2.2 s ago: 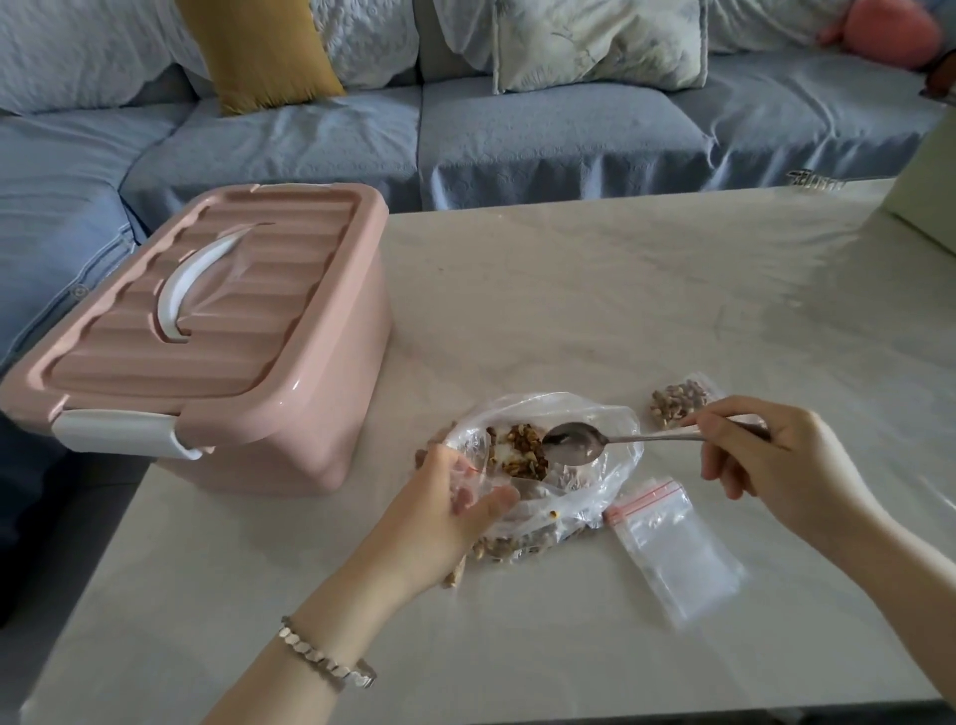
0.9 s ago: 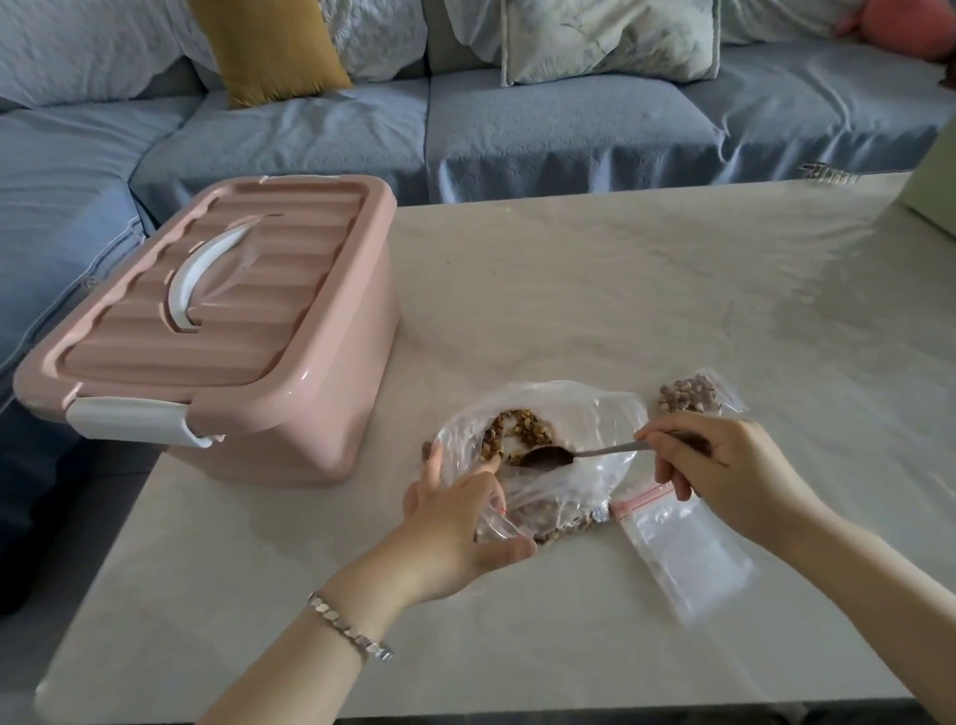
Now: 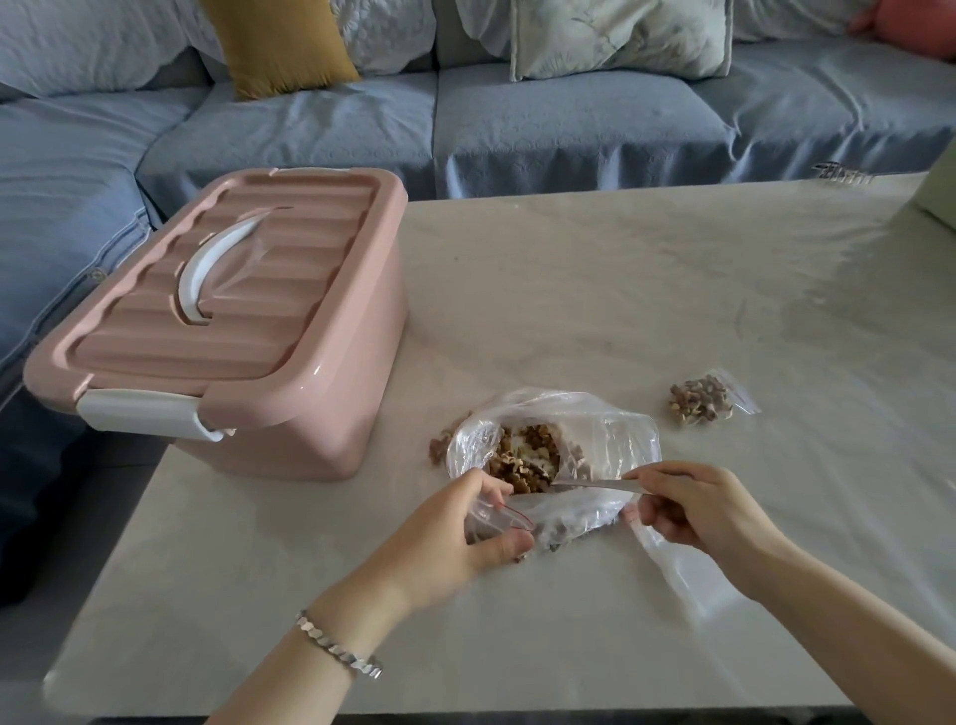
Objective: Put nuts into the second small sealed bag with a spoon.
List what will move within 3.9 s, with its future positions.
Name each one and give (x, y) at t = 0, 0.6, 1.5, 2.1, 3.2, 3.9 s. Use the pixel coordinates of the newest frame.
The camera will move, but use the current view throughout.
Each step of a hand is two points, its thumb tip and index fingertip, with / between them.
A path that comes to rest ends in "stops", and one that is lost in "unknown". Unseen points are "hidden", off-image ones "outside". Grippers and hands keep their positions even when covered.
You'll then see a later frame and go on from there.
metal spoon: (597, 483) (680, 412) (661, 386) (642, 363) (599, 458) (622, 467)
small clear zip bag with red strip: (497, 526) (533, 438) (558, 462) (546, 446) (477, 482) (472, 474)
left hand: (541, 535)/(511, 506) (590, 441)/(537, 400) (602, 469)/(554, 415) (591, 443)/(542, 402) (516, 476)/(469, 455) (508, 473)/(464, 444)
right hand: (639, 477)/(622, 483) (738, 395)/(720, 405) (698, 350)/(685, 373) (670, 311)/(667, 360) (633, 457)/(619, 477) (680, 468)/(660, 474)

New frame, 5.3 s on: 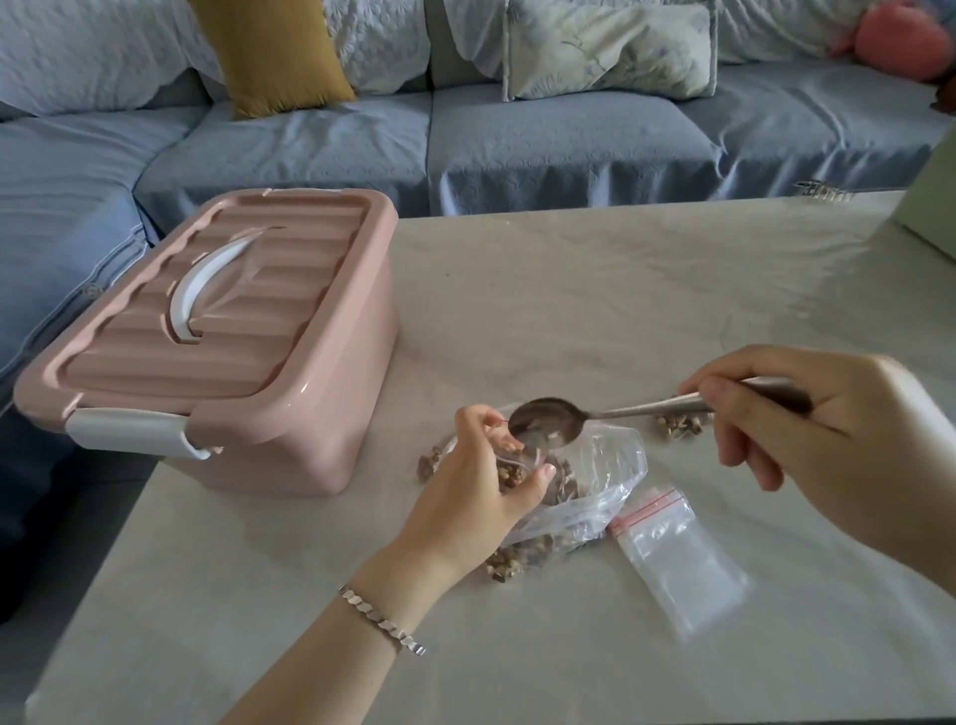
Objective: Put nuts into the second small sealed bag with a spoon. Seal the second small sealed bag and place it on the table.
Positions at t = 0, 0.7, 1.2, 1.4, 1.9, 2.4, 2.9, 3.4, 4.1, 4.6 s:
metal spoon: (650, 408) (572, 495) (664, 420) (661, 413) (634, 427) (606, 492) (600, 495) stops
small clear zip bag with red strip: (514, 471) (464, 507) (507, 468) (529, 470) (521, 471) (480, 447) (581, 465) (720, 432) (719, 444) (719, 444)
small clear zip bag with red strip: (681, 561) (681, 561) (681, 561) (681, 561) (681, 561) (681, 561) (681, 561) (681, 561) (681, 561) (804, 539)
left hand: (554, 463)/(506, 423) (496, 494)/(449, 474) (545, 463)/(495, 430) (568, 457)/(516, 422) (561, 456)/(508, 425) (521, 445)/(469, 410) (623, 475)/(581, 433) (607, 494)/(604, 445) (548, 498)/(557, 476) (556, 492)/(566, 467)
right hand: (708, 385)/(674, 402) (613, 481)/(596, 496) (731, 393)/(710, 412) (712, 376)/(692, 405) (675, 411)/(662, 448) (655, 490)/(643, 500) (577, 470)/(579, 465) (739, 411)/(741, 417) (666, 510)/(679, 475) (723, 499)/(740, 488)

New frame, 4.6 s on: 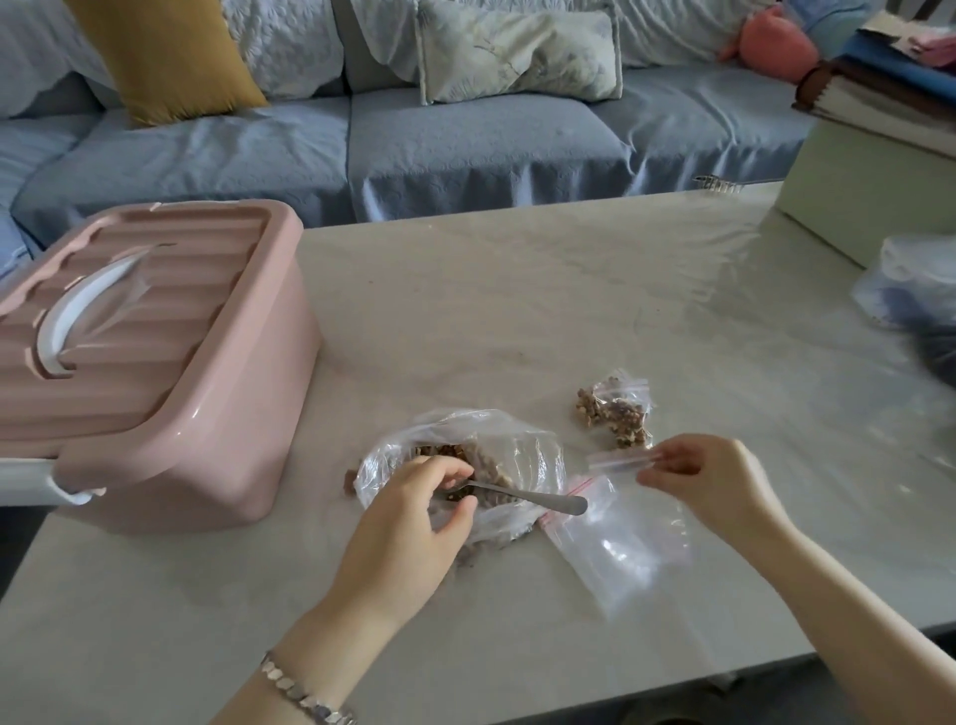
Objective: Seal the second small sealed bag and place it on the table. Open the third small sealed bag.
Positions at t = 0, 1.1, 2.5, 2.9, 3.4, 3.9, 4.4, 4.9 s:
metal spoon: (511, 492) (511, 492) (511, 492) (511, 492) (511, 492) (511, 492) (511, 492) (521, 460)
small clear zip bag with red strip: (639, 511) (455, 470) (438, 500) (441, 509) (436, 510) (429, 515) (387, 521) (374, 572)
left hand: (473, 491)/(480, 465) (477, 440)/(464, 483) (432, 486)/(403, 532) (491, 522)/(477, 456) (445, 508)/(431, 506) (475, 533)/(435, 475) (437, 529)/(388, 471) (413, 567)/(372, 527)
right hand: (634, 477)/(645, 465) (448, 464)/(471, 457) (467, 474)/(428, 479) (439, 536)/(426, 504) (418, 495)/(444, 559) (435, 504)/(420, 521) (538, 474)/(565, 452) (568, 451)/(560, 459)

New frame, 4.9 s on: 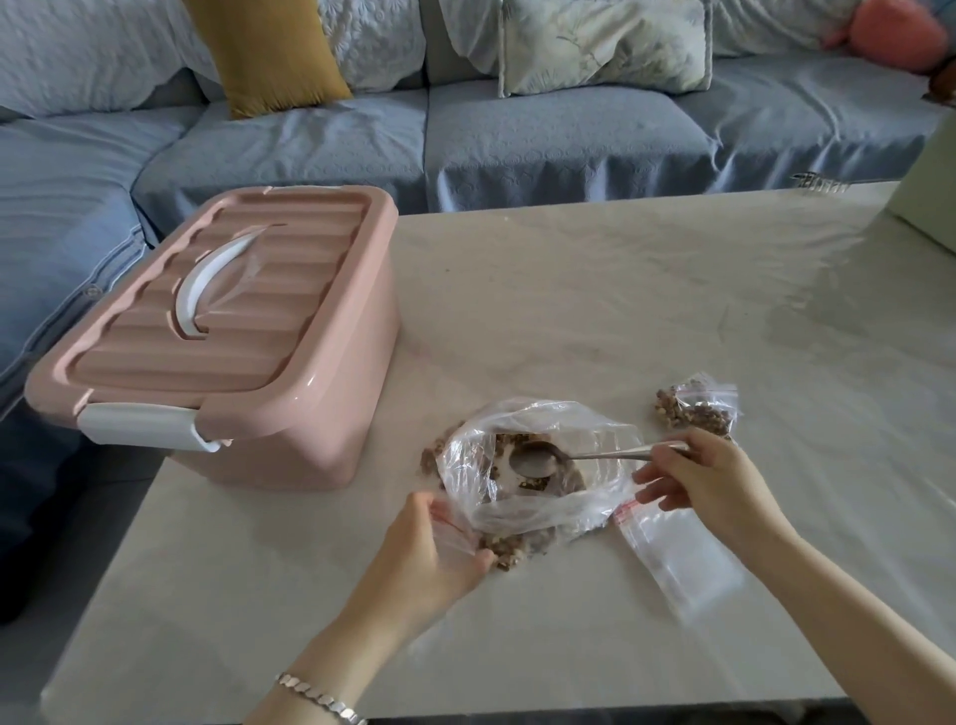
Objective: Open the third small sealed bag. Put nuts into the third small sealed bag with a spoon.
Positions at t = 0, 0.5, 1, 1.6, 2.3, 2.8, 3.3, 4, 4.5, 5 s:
metal spoon: (600, 456) (598, 494) (603, 509) (658, 451) (674, 406) (618, 411) (584, 408) (634, 458) (573, 484) (595, 488)
small clear zip bag with red strip: (456, 547) (482, 558) (485, 523) (542, 477) (562, 464) (556, 470) (517, 470) (436, 482) (474, 488) (465, 482)
left hand: (492, 547)/(453, 504) (520, 544)/(477, 518) (523, 519)/(486, 479) (595, 484)/(543, 406) (604, 477)/(558, 380) (595, 475)/(552, 390) (555, 466)/(507, 407) (484, 476)/(436, 432) (501, 481)/(466, 452) (496, 482)/(465, 435)
right hand: (654, 451)/(647, 458) (654, 485)/(632, 489) (645, 506)/(630, 510) (731, 438)/(719, 445) (742, 362)/(726, 381) (657, 361)/(651, 391) (627, 366)/(623, 399) (681, 451)/(669, 463) (610, 497)/(587, 499) (650, 485)/(627, 490)

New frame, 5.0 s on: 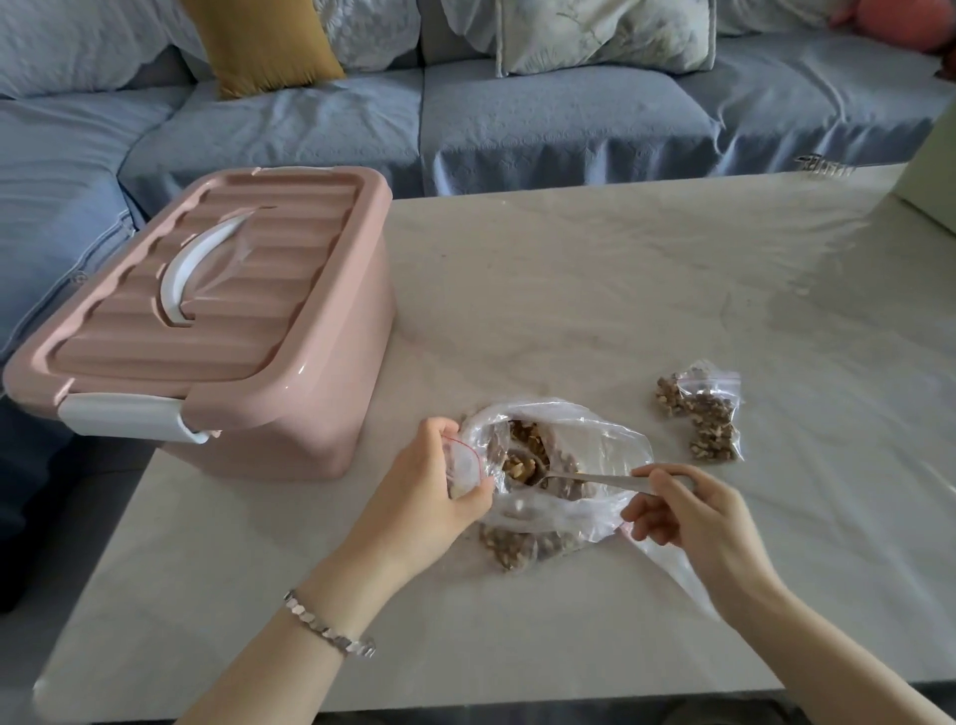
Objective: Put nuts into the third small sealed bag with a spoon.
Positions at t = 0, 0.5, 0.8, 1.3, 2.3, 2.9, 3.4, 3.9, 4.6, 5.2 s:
metal spoon: (595, 478) (712, 384) (684, 381) (698, 354) (603, 476) (714, 355) (684, 373) (690, 375) (603, 485) (597, 486)
small clear zip bag with red strip: (462, 472) (530, 436) (563, 445) (515, 454) (465, 487) (525, 432) (553, 452) (519, 441) (536, 446) (616, 454)
left hand: (494, 473)/(462, 424) (575, 437)/(537, 385) (603, 452)/(567, 394) (553, 461)/(519, 410) (498, 480)/(467, 450) (560, 422)/(514, 359) (592, 448)/(548, 377) (565, 441)/(529, 384) (584, 458)/(544, 403) (645, 477)/(587, 377)
right hand: (651, 475)/(628, 480) (812, 351)/(786, 368) (772, 320)/(752, 346) (790, 302)/(737, 325) (666, 466)/(646, 473) (809, 310)/(782, 331) (754, 308)/(737, 342) (785, 324)/(759, 345) (666, 480)/(679, 444) (639, 442)/(634, 448)

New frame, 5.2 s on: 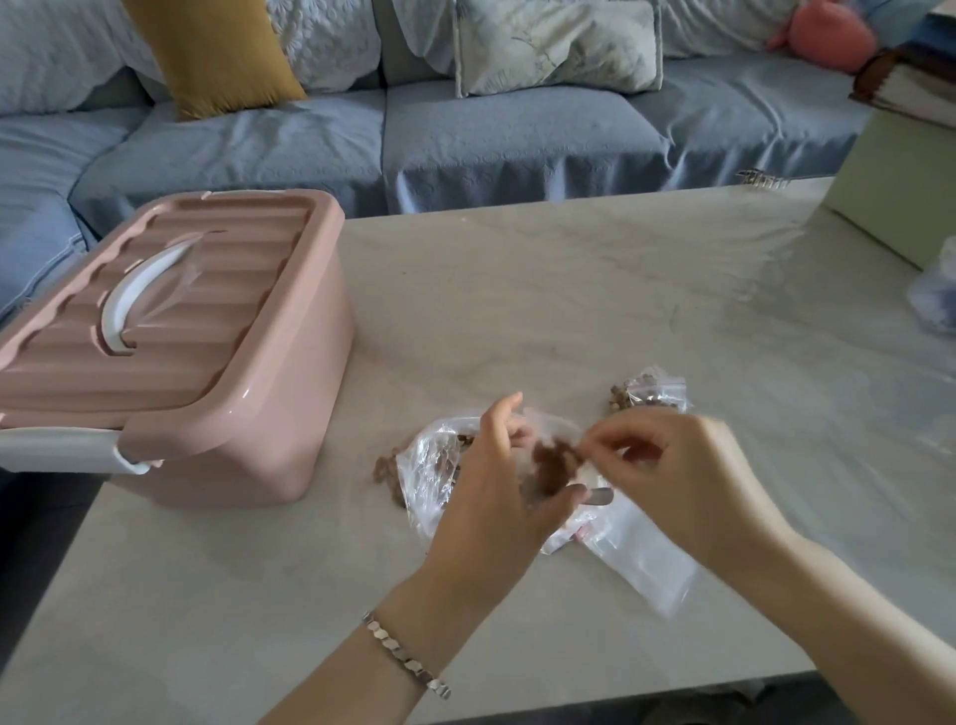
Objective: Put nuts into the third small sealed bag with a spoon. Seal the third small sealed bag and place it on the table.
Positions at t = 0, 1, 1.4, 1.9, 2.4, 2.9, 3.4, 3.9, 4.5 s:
small clear zip bag with red strip: (553, 463) (631, 407) stops
small clear zip bag with red strip: (641, 549) (642, 539) (667, 523) (666, 528) (551, 522) (508, 485) (494, 501) (493, 505) (477, 491)
left hand: (587, 483)/(529, 389) (472, 493)/(453, 430) (476, 488)/(461, 435) (526, 477)/(516, 415) (538, 472)/(543, 484) (519, 455)/(504, 502) (484, 472)/(490, 512) (475, 493)/(455, 528) (512, 515)/(485, 478)
right hand: (579, 450)/(573, 456) (605, 520)/(625, 472) (666, 500)/(677, 473) (684, 498)/(689, 444) (559, 491)/(558, 448) (487, 483)/(517, 475) (473, 515)/(488, 489) (520, 474)/(522, 478) (453, 494)/(454, 510)

